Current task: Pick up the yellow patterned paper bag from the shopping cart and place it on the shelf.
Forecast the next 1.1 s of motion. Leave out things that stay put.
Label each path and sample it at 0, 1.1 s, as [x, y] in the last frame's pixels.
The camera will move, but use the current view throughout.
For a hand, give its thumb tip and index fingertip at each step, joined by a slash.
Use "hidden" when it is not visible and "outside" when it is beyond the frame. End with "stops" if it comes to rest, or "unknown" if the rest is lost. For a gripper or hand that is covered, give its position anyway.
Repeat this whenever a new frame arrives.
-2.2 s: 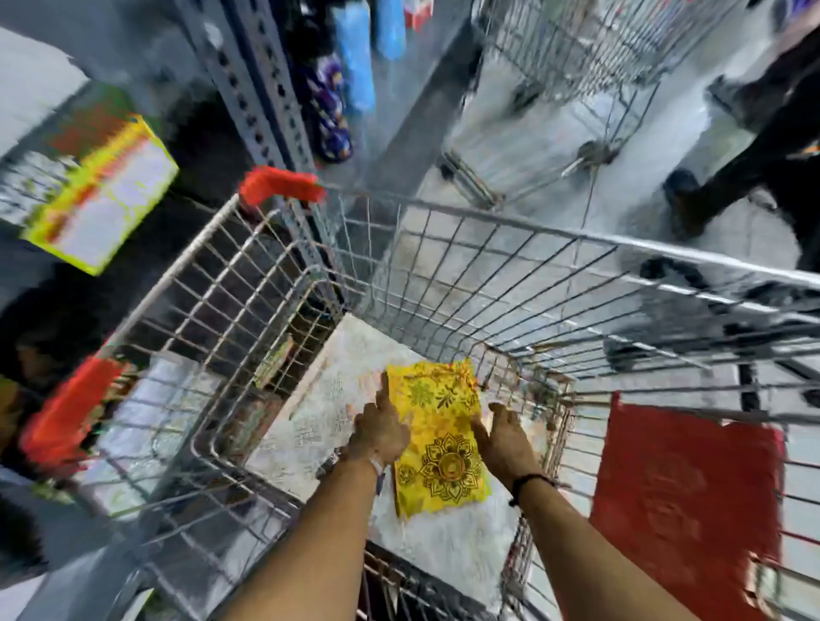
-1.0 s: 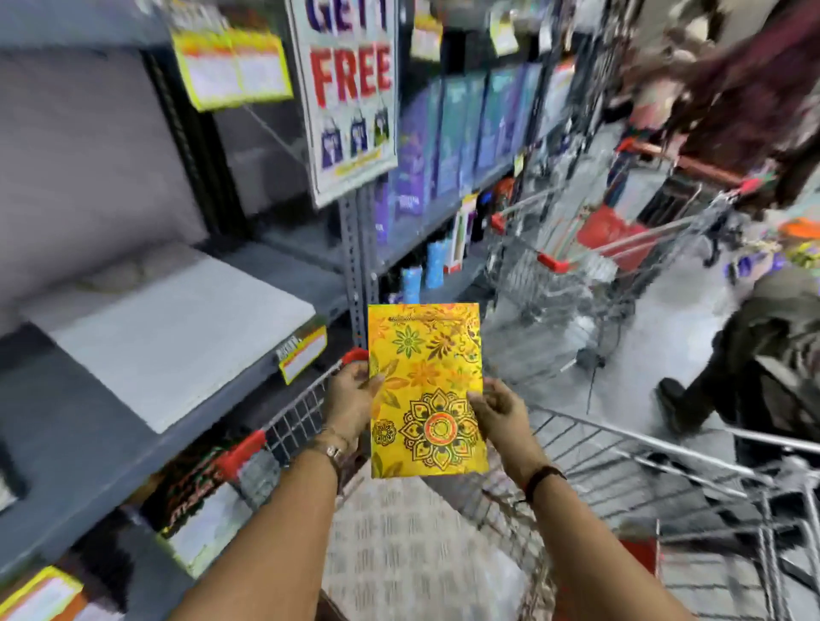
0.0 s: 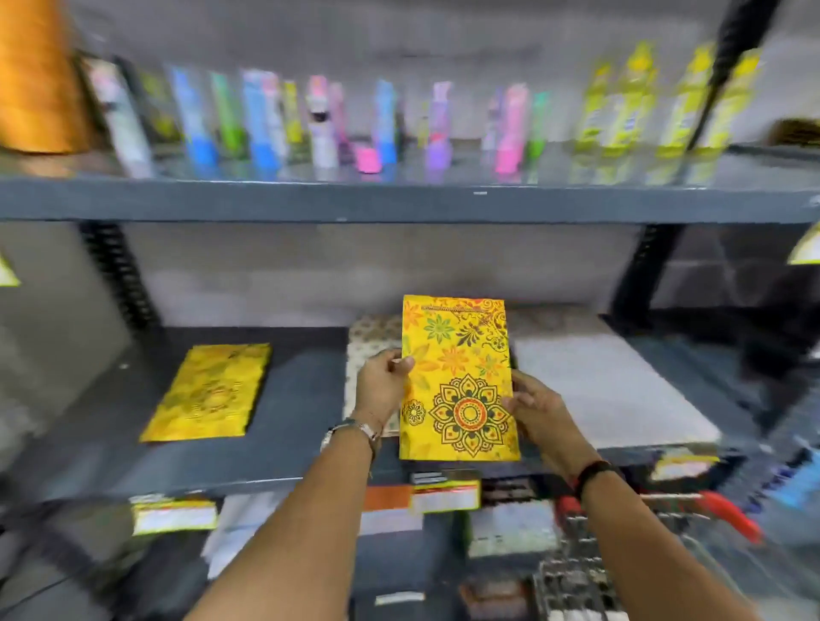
yellow floral patterned paper bag: [457, 378] [212, 387]
left hand: [410, 359]/[411, 361] [161, 390]/[173, 384]
right hand: [489, 395]/[490, 372] [243, 395]/[251, 388]

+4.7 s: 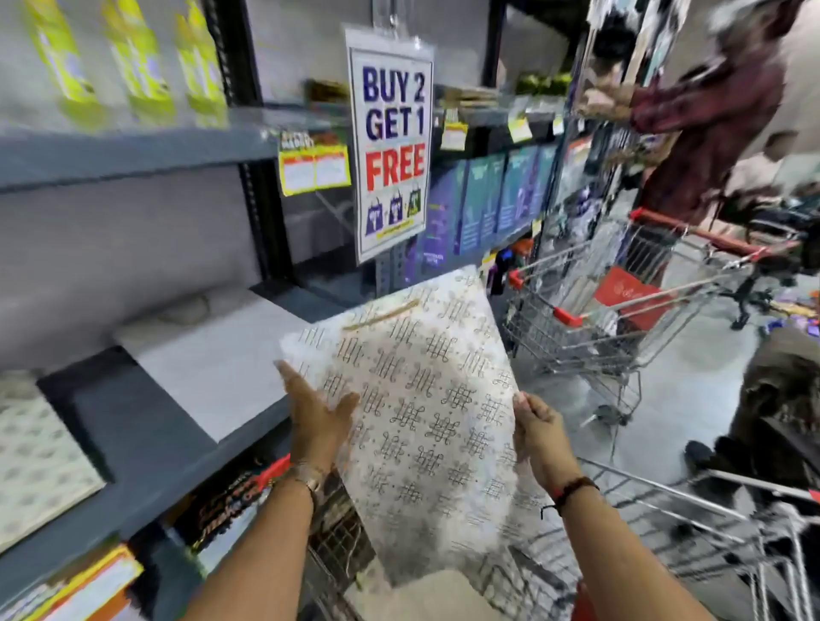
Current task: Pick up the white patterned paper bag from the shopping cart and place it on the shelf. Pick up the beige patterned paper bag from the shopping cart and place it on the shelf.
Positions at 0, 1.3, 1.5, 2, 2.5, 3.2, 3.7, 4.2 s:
white paper bag with gold knot pattern: [420, 423] [284, 427] [268, 405] [251, 358] [257, 373] [226, 348] stops
beige paper bag with bee pattern: [423, 599] [423, 599] [423, 599] [423, 599] [423, 599] [423, 599] [423, 599] [422, 548]
left hand: [353, 385]/[302, 364] [113, 405]/[122, 420] [109, 382]/[121, 385] [146, 334]/[151, 341] [160, 340]/[164, 355] [299, 361]/[293, 339] [397, 539]/[378, 509] [375, 583]/[360, 545]
right hand: [515, 394]/[501, 401] [376, 415]/[373, 408] [360, 402]/[367, 386] [317, 325]/[316, 324] [311, 331]/[317, 343] [399, 391]/[408, 388] [465, 569]/[474, 560] [445, 595]/[465, 573]

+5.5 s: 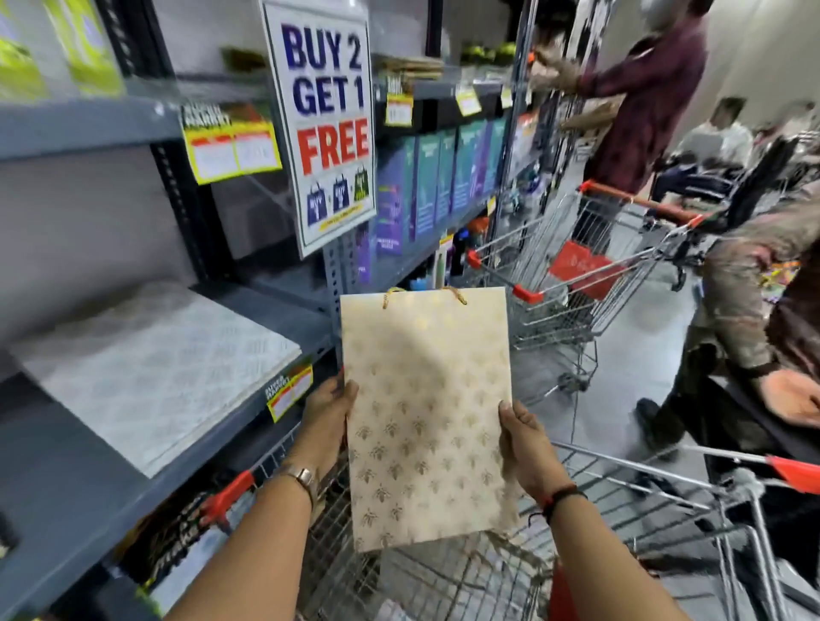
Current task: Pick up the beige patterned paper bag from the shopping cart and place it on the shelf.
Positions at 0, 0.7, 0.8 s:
beige paper bag with bee pattern: [429, 416] [261, 426] [148, 455]
left hand: [355, 383]/[362, 377] [124, 401]/[141, 389] outside
right hand: [499, 405]/[497, 418] [331, 385]/[326, 370] [249, 408]/[246, 380]

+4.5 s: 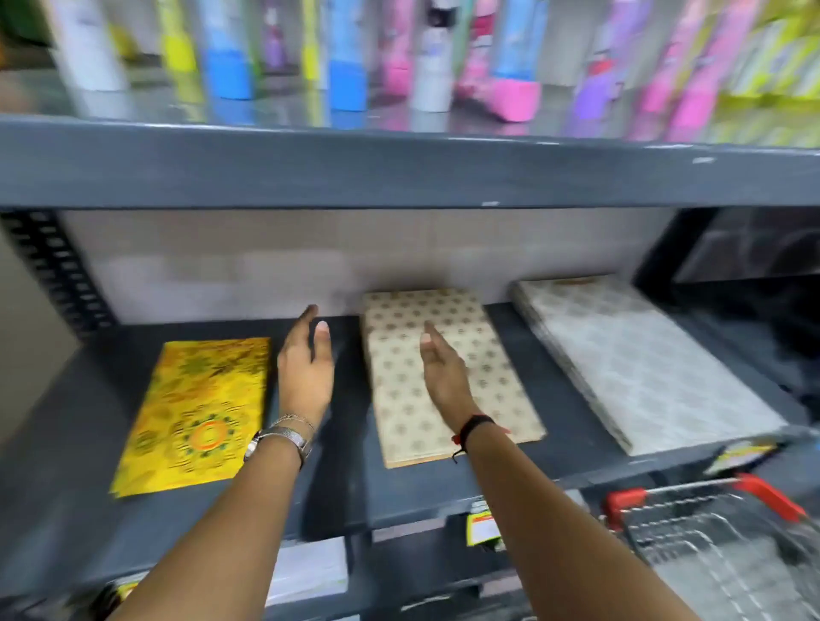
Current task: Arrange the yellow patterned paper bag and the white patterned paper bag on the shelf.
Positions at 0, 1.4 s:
white paper bag with gold knot pattern: [637, 359] [679, 360]
left hand: [332, 325]/[328, 308] [609, 379]/[570, 358]
right hand: [440, 340]/[436, 332] [756, 381]/[762, 376]

